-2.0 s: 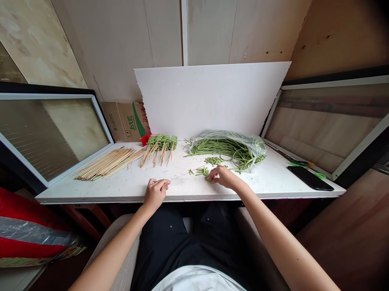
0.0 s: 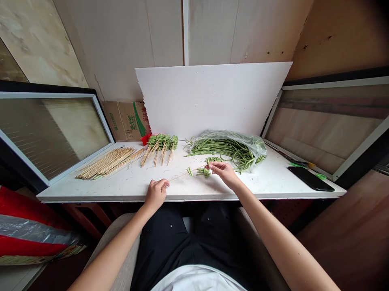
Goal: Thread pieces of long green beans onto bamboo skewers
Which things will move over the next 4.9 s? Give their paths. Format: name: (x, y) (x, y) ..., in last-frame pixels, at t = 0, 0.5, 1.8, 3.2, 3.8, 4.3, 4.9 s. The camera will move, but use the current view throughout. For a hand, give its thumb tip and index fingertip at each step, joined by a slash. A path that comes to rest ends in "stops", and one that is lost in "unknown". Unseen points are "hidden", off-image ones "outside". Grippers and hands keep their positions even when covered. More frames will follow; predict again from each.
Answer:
short green bean piece: (207, 167) (207, 166) (207, 167) (205, 168) (206, 167) (198, 172) (196, 174)
right hand: (210, 166)/(208, 164) (209, 167)/(208, 164) (208, 168)/(208, 165) (206, 168)/(205, 169) (208, 166)/(207, 167) (199, 172)/(200, 175) (196, 175)/(198, 177)

